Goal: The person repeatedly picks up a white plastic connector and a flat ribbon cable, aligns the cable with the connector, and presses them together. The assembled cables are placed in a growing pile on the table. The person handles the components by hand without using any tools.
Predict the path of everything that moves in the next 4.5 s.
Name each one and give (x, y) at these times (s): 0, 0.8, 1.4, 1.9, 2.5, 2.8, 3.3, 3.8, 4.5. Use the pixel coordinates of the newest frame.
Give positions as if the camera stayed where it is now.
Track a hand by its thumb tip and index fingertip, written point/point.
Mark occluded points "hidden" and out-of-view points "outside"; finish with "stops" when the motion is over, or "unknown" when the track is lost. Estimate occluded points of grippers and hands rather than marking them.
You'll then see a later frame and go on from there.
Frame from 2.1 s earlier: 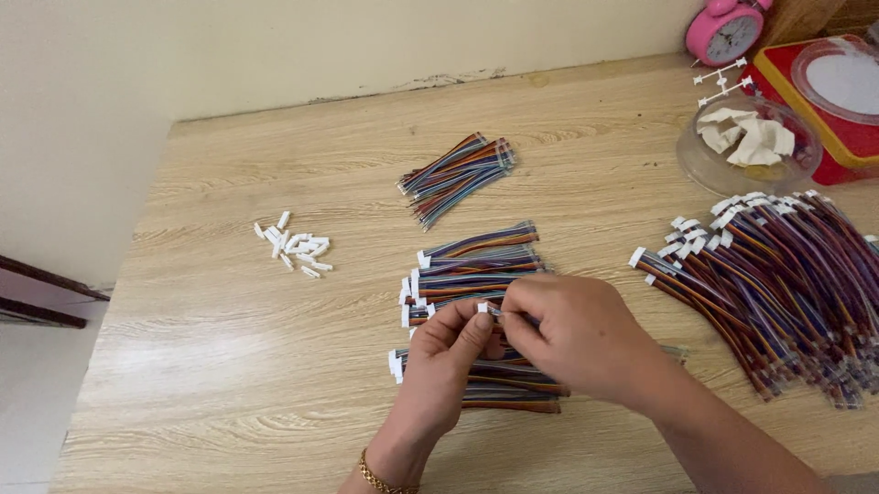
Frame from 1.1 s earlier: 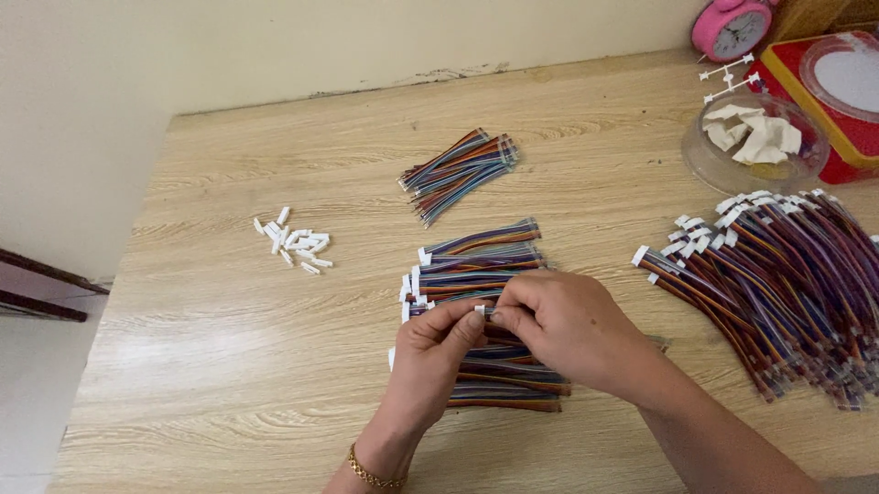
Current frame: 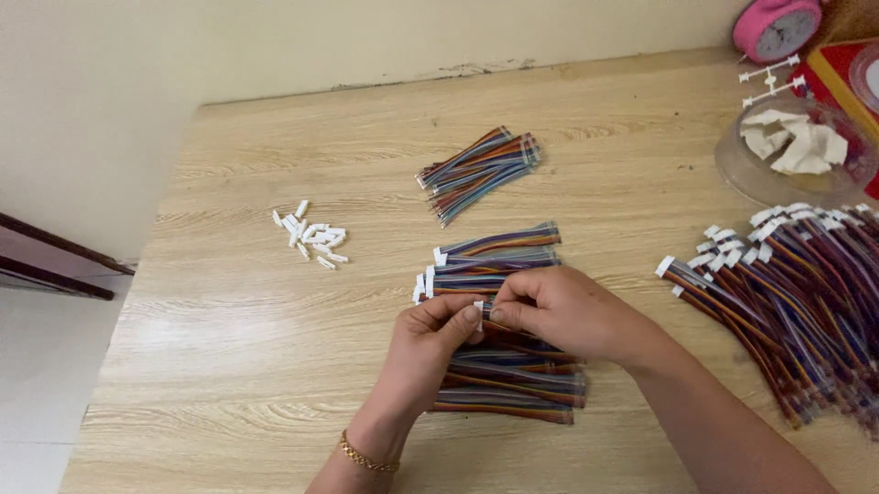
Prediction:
multicolored ribbon cable: (490, 314) (515, 289) hidden hidden hidden hidden hidden hidden hidden
white plastic connector: (478, 314) (442, 288) hidden hidden hidden hidden hidden hidden hidden
multicolored ribbon cable: hidden hidden (471, 157) (471, 125) (453, 248) (460, 254) (461, 261) (489, 261) (478, 276)
left hand: (475, 312)/(483, 305) (444, 293)/(447, 283) (457, 326)/(455, 309) (477, 290)/(478, 269) (476, 253)/(490, 259) (500, 270)/(511, 266) (492, 266)/(511, 270) (443, 248)/(456, 256) (460, 251)/(469, 265)
right hand: (498, 315)/(507, 317) (512, 202)/(516, 206) (499, 150)/(496, 131) (512, 129)/(520, 126) (529, 292)/(535, 232) (537, 266)/(535, 276) (545, 278)/(539, 282) (570, 276)/(563, 282) (498, 296)/(492, 273)

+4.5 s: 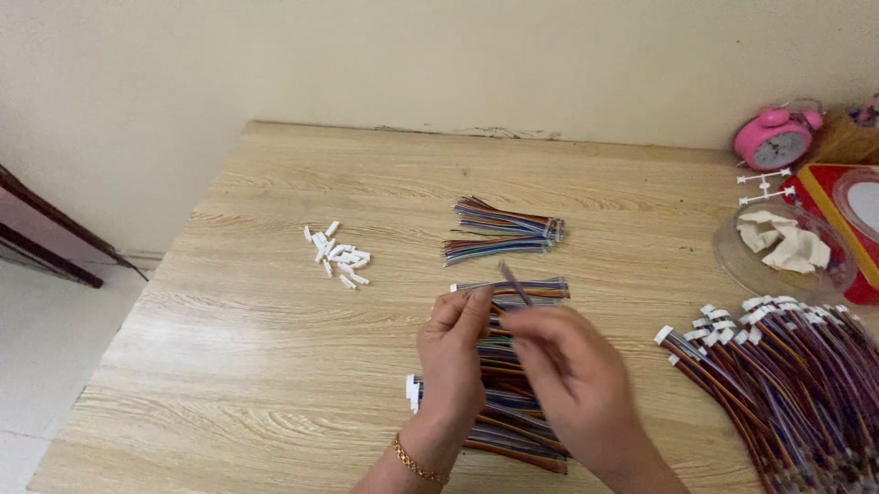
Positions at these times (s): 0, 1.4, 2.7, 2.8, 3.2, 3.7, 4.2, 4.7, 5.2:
multicolored ribbon cable: (500, 318) (566, 342) (552, 333) (555, 334) (561, 336) (587, 368) (599, 370) (606, 372) (611, 371)
white plastic connector: hidden hidden hidden hidden (343, 276) (490, 347) (500, 347) stops
multicolored ribbon cable: (519, 290) (572, 281) (531, 288) (533, 289) (546, 292) (571, 316) (588, 321) (596, 326) (602, 325)
left hand: (483, 293)/(489, 307) (492, 318)/(496, 316) (391, 294)/(378, 278) (367, 292)/(345, 273) (363, 291)/(345, 276) (498, 359)/(491, 333) (492, 352)/(501, 329) stops
right hand: (521, 339)/(517, 317) (511, 329)/(515, 327) (502, 326)/(505, 341) (504, 326)/(506, 343) (516, 330)/(514, 346) (530, 356)/(528, 370) (534, 364)/(538, 376) (527, 368)/(542, 374) (534, 373)/(543, 373)

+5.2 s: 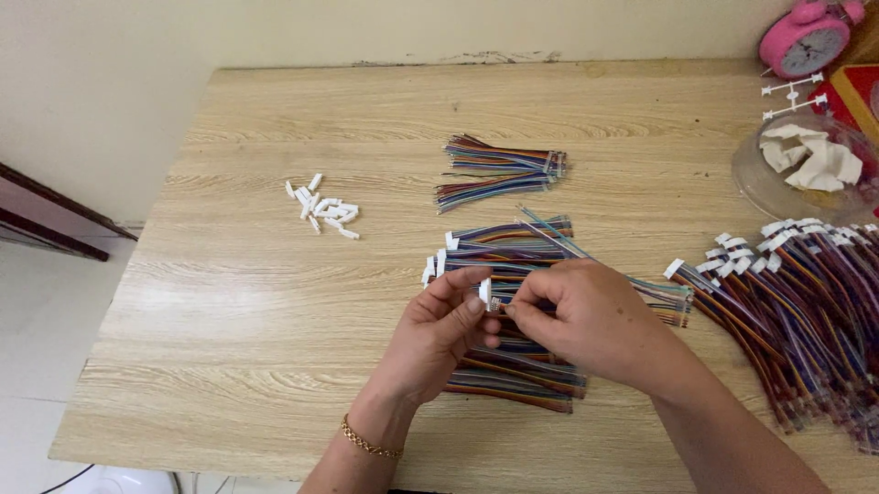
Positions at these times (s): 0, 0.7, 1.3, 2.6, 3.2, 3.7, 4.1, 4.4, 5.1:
multicolored ribbon cable: (597, 306) (604, 303) (606, 303) (603, 305) (616, 297) (621, 296) (618, 294) (608, 298) (590, 302)
white plastic connector: (486, 294) (486, 292) (488, 294) (495, 296) (502, 296) (502, 293) (508, 297) (498, 295) (486, 298)
multicolored ribbon cable: (588, 258) (601, 260) (602, 262) (597, 261) (609, 262) (614, 266) (616, 272) (610, 275) (589, 281)
left hand: (477, 299)/(489, 274) (481, 300)/(489, 275) (484, 303)/(492, 276) (492, 308)/(496, 279) (499, 307)/(505, 278) (501, 304)/(507, 276) (507, 305)/(512, 278) (493, 306)/(500, 278) (481, 305)/(491, 280)

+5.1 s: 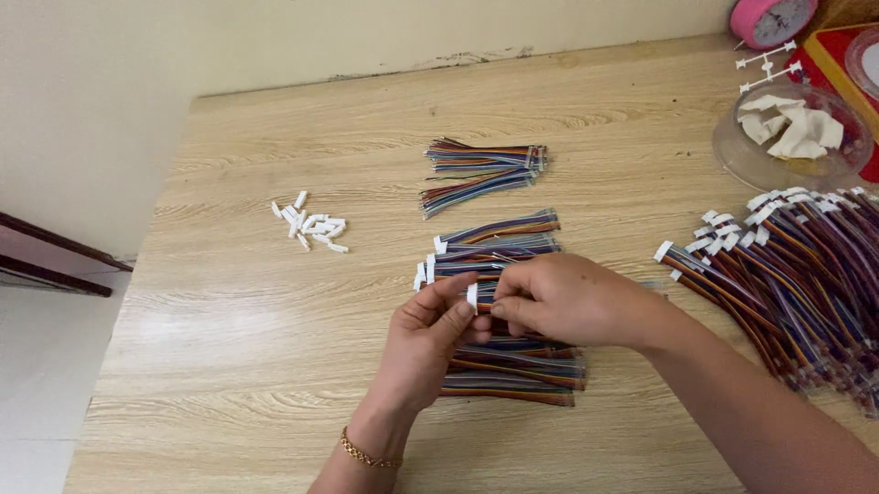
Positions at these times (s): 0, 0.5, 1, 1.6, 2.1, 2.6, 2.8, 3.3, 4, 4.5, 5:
multicolored ribbon cable: (574, 292) (568, 292) (573, 298) (503, 283) hidden hidden hidden hidden hidden hidden hidden
white plastic connector: (472, 296) (471, 300) (469, 296) (414, 285) hidden hidden hidden hidden hidden hidden hidden
multicolored ribbon cable: (570, 272) (566, 273) (569, 274) (492, 234) (479, 230) (460, 249) (504, 258) (502, 269) stops
left hand: (468, 304)/(476, 278) (466, 307)/(475, 281) (463, 307)/(473, 281) (411, 297)/(413, 269) (506, 268)/(497, 251) (495, 251)/(504, 252) (437, 243)/(455, 247) (481, 258)/(493, 259) (482, 263)/(494, 276) (474, 262)/(493, 276) (495, 275)/(501, 278)
right hand: (493, 313)/(505, 315) (493, 314)/(499, 317) (489, 315)/(492, 304) (557, 253)/(555, 262) (539, 254)/(545, 258) (535, 269)/(543, 273) (575, 267)/(574, 273) (506, 266)/(503, 249) (518, 273)/(523, 278) stops

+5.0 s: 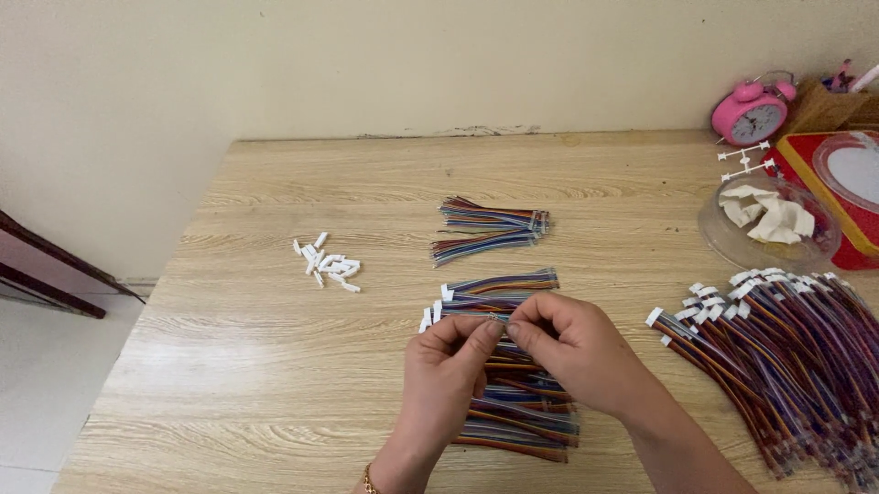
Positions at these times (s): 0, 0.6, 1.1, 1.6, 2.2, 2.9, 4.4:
multicolored ribbon cable: (503, 320) (504, 321) (499, 327) (500, 326) (510, 320) (504, 343) (502, 345)
left hand: (494, 327)/(499, 330) (495, 327)/(496, 331) (479, 318)/(491, 330) (465, 314)/(487, 337) (483, 352)/(491, 355) (472, 322)/(484, 339) (467, 327)/(479, 343)
right hand: (513, 329)/(516, 335) (515, 327)/(518, 339) (506, 336)/(508, 334) (512, 332)/(516, 338) (519, 325)/(522, 333) (510, 347)/(524, 355) (506, 349)/(521, 347)

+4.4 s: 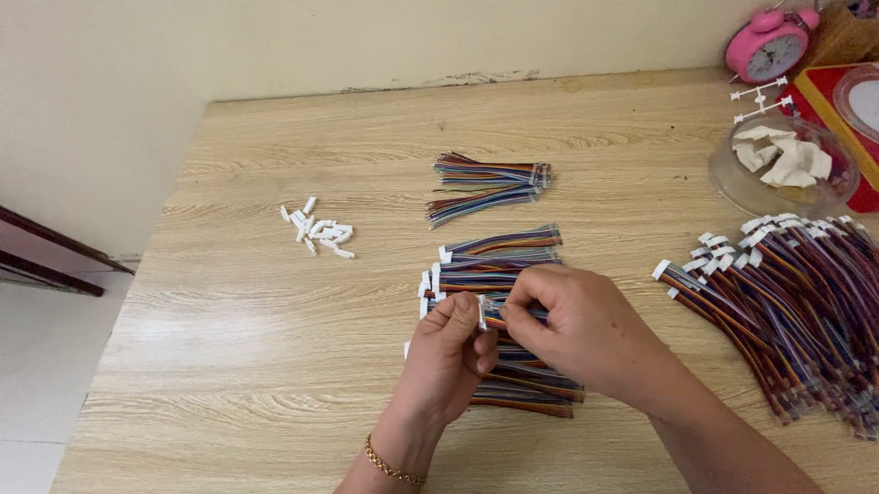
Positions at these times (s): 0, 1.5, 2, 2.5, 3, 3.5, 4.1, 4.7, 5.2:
multicolored ribbon cable: (503, 312) (577, 326) (581, 327) (594, 327) (575, 320) (561, 306) (515, 295) hidden hidden
white plastic connector: (482, 314) (488, 311) (492, 311) (498, 311) (483, 313) (474, 305) (440, 287) hidden hidden
multicolored ribbon cables: hidden hidden hidden hidden hidden (494, 164) (499, 168) (503, 153) (437, 215)
left hand: (466, 294)/(479, 310) (475, 297)/(489, 313) (481, 301)/(495, 313) (488, 303)/(498, 311) (476, 303)/(490, 303) (468, 299)/(480, 298) (453, 298)/(441, 275) (464, 302)/(456, 277) (489, 256)/(492, 242)
right hand: (507, 315)/(522, 312) (507, 312)/(522, 309) (511, 315)/(524, 310) (512, 314)/(526, 312) (498, 314)/(510, 312) (485, 304)/(498, 302) (537, 190)/(540, 171) (537, 164)/(548, 169) (522, 251)/(517, 268)

